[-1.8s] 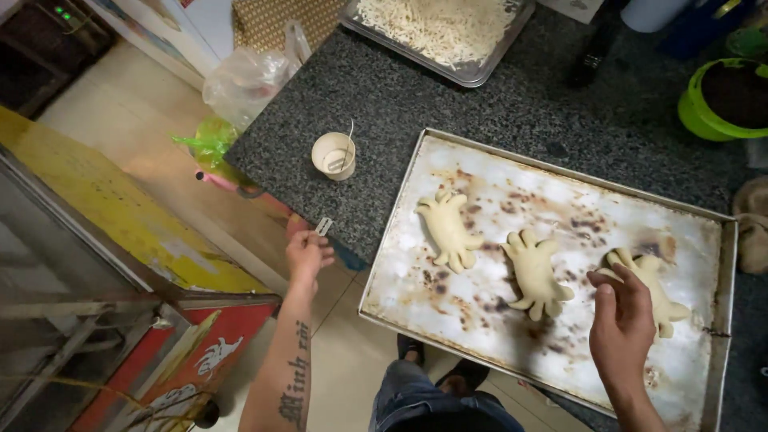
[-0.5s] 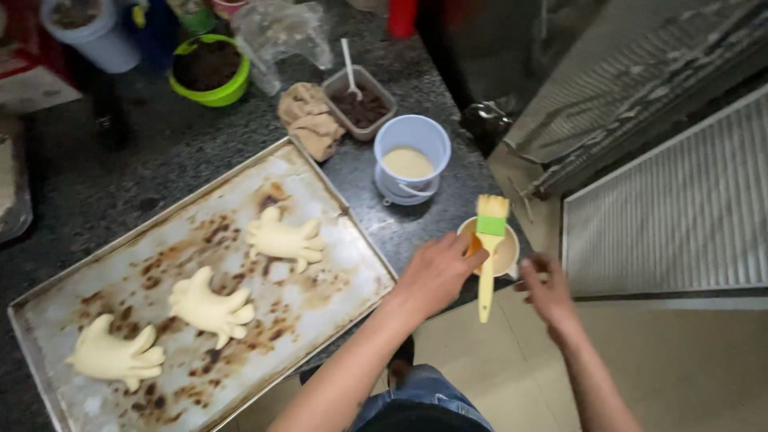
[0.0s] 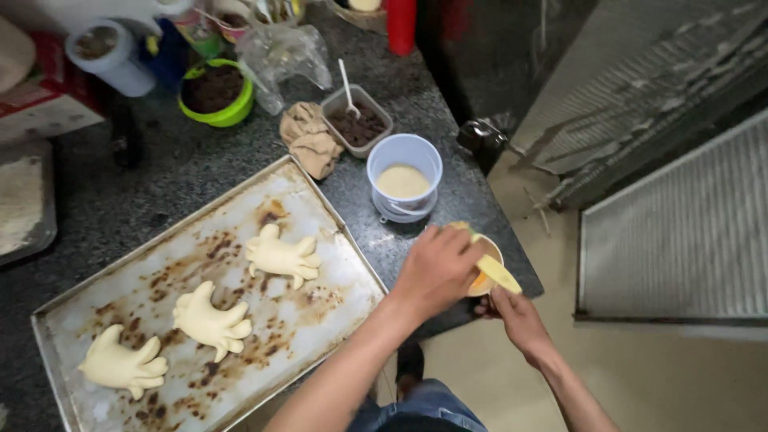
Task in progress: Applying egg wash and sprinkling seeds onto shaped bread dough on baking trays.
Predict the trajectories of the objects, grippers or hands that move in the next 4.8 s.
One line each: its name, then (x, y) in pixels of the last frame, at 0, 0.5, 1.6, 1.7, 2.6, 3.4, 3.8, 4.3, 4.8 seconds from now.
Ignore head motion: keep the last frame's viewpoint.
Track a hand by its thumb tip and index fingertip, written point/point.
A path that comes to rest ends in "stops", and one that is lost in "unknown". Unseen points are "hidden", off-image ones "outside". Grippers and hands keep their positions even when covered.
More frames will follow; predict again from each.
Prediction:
yellow and green pastry brush: (486, 263) (308, 252) (65, 360) outside (78, 347) (26, 414) (52, 381) (102, 397) (103, 352)
cream mug of egg wash: (480, 266) (360, 274) (176, 335) (164, 327) (122, 328) (127, 329) (119, 331) (130, 326) (142, 324)
left hand: (473, 260)/(479, 244) (324, 254)/(326, 253) (79, 347)/(83, 342) outside/(3, 343) (74, 348)/(81, 365) (32, 401)/(41, 399) (57, 372)/(55, 367) (91, 397)/(106, 386) (93, 352)/(107, 343)
right hand: (498, 291)/(483, 300) (402, 281)/(412, 306) (260, 323)/(271, 337) (251, 318)/(261, 334) (236, 317)/(237, 343) (238, 312)/(242, 338) (233, 314)/(237, 341) (239, 314)/(243, 340) (248, 314)/(251, 340)

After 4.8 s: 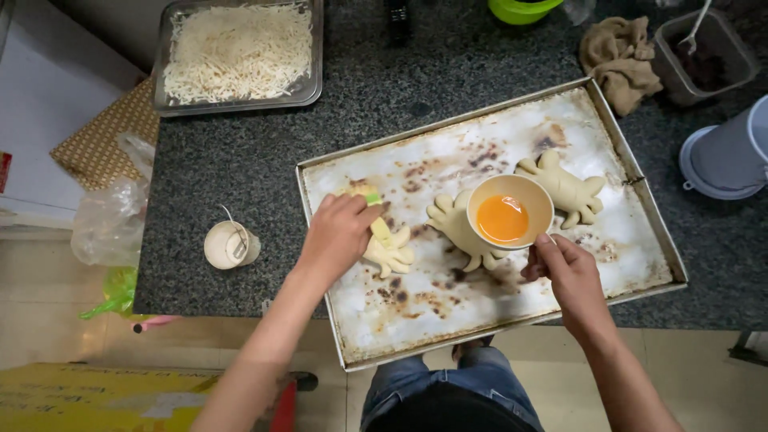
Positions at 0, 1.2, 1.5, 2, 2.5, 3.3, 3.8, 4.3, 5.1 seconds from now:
yellow and green pastry brush: (376, 220) (394, 255) (389, 260) (408, 298) (417, 308) (424, 286) (437, 254) (518, 222) (459, 184)
cream mug of egg wash: (510, 212) (515, 209) (507, 209) (490, 212) (493, 215) (529, 215) (531, 228) (525, 244) (534, 222)
left hand: (372, 216)/(381, 213) (407, 257)/(407, 262) (409, 255)/(410, 259) (398, 294)/(419, 294) (417, 302)/(425, 295) (423, 287)/(425, 283) (441, 261)/(448, 250) (541, 226)/(528, 224) (479, 180)/(477, 174)
right hand: (543, 235)/(536, 262) (550, 231)/(540, 258) (541, 230)/(534, 259) (526, 237)/(517, 261) (527, 239)/(517, 264) (564, 238)/(557, 265) (567, 247)/(564, 271) (561, 263)/(566, 287) (570, 246)/(567, 269)

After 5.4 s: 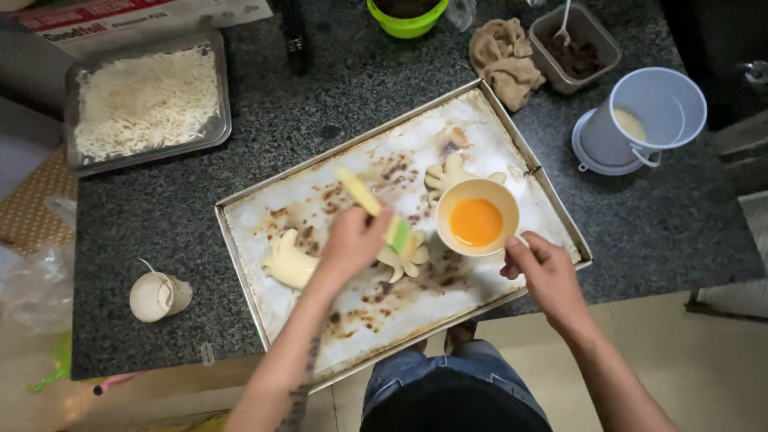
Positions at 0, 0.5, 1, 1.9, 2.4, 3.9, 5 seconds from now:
yellow and green pastry brush: (379, 214) (377, 220) (311, 260) (383, 262) (375, 223) (387, 273) (398, 274)
cream mug of egg wash: (476, 217) (483, 219) (487, 214) (490, 209) (496, 210) (490, 215) (488, 216)
left hand: (393, 215)/(390, 223) (391, 219)/(388, 238) (320, 254)/(321, 248) (385, 265)/(391, 258) (373, 229)/(383, 219) (401, 267)/(404, 266) (394, 268)/(400, 273)
right hand: (510, 240)/(505, 264) (516, 241)/(508, 269) (523, 239)/(515, 263) (523, 229)/(518, 259) (530, 233)/(522, 257) (522, 235)/(519, 263) (523, 239)/(517, 261)

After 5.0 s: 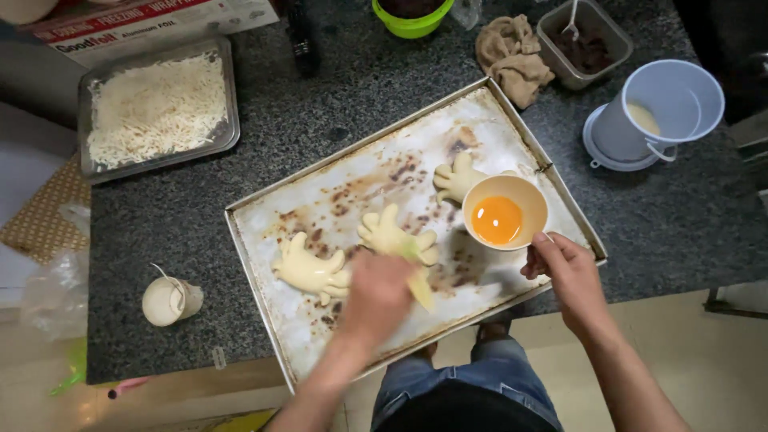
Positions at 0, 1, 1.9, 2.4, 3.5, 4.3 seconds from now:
yellow and green pastry brush: (415, 272) (450, 223) (532, 202) (474, 157) (497, 247) (464, 210)
cream mug of egg wash: (504, 212) (513, 220) (515, 212) (588, 206) (579, 192) (572, 192)
left hand: (412, 266)/(417, 272) (478, 217)/(482, 216) (544, 182)/(536, 176) (479, 150)/(470, 168) (507, 236)/(501, 244) (454, 211)/(479, 206)
right hand: (541, 235)/(535, 258) (552, 233)/(555, 257) (553, 232)/(559, 255) (624, 230)/(615, 257) (619, 216)/(606, 237) (612, 216)/(599, 240)

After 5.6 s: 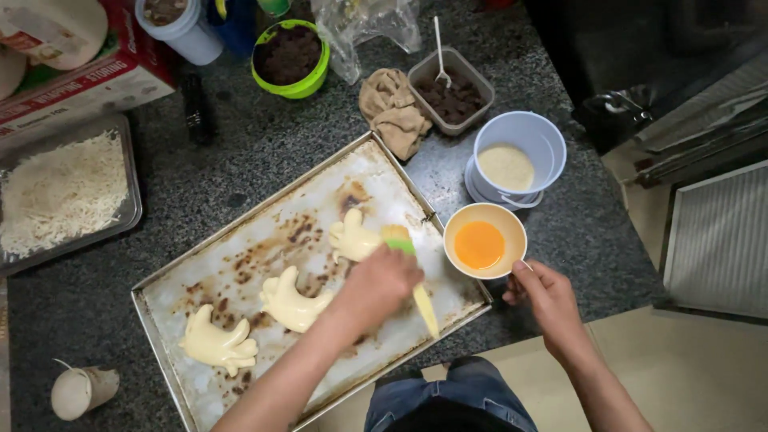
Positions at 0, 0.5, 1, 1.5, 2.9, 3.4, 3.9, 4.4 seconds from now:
yellow and green pastry brush: (412, 276) (419, 280) (366, 270) (361, 282) (386, 259) (302, 303) (306, 313) (328, 328)
cream mug of egg wash: (485, 241) (491, 245) (485, 248) (466, 248) (475, 253) (434, 257) (428, 261) (444, 262)
left hand: (408, 279)/(412, 278) (423, 282)/(421, 283) (382, 260)/(383, 257) (379, 279)/(380, 278) (383, 256)/(390, 248) (296, 300)/(302, 291) (297, 317)/(305, 303) (326, 340)/(328, 319)
right hand: (520, 267)/(510, 284) (525, 267)/(519, 286) (523, 269)/(516, 288) (506, 271)/(494, 286) (511, 271)/(508, 295) (475, 270)/(470, 286) (469, 273)/(465, 292) (487, 268)/(480, 288)

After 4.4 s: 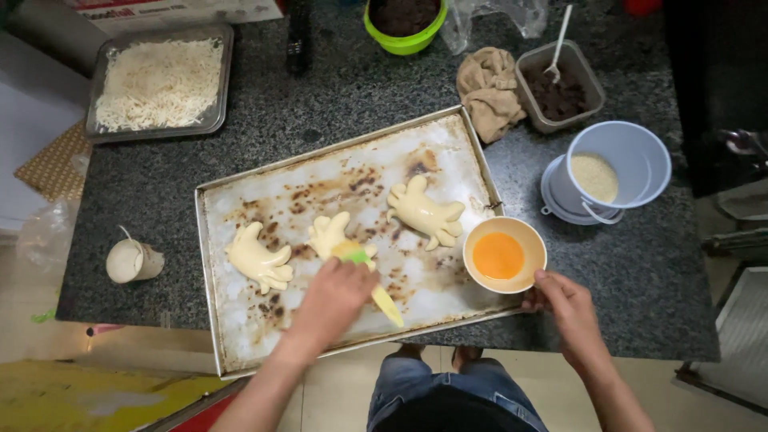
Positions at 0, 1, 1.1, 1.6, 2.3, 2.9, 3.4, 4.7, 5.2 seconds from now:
yellow and green pastry brush: (371, 281) (687, 293) (683, 292) (677, 292) stops
cream mug of egg wash: (504, 254) (665, 291) stops
light blue plastic bucket of seeds: (611, 170) (611, 170) (611, 170) (611, 170) (544, 164) (409, 224) (368, 236) (396, 267) (436, 259)
left hand: (366, 290)/(374, 272) (672, 307)/(720, 294) (668, 305)/(708, 294) (603, 315)/(668, 302) (434, 248)/(430, 217) (409, 228)/(412, 237) (215, 244)/(218, 228) (396, 269)/(401, 278) (358, 244)/(360, 233)
right hand: (542, 275)/(527, 292) (667, 310)/(649, 327) (665, 312)/(652, 324) (672, 177)/(678, 195) (606, 158)/(623, 181) (444, 216)/(465, 229) (398, 222)/(417, 238) (425, 264)/(447, 281) (472, 250)/(493, 268)

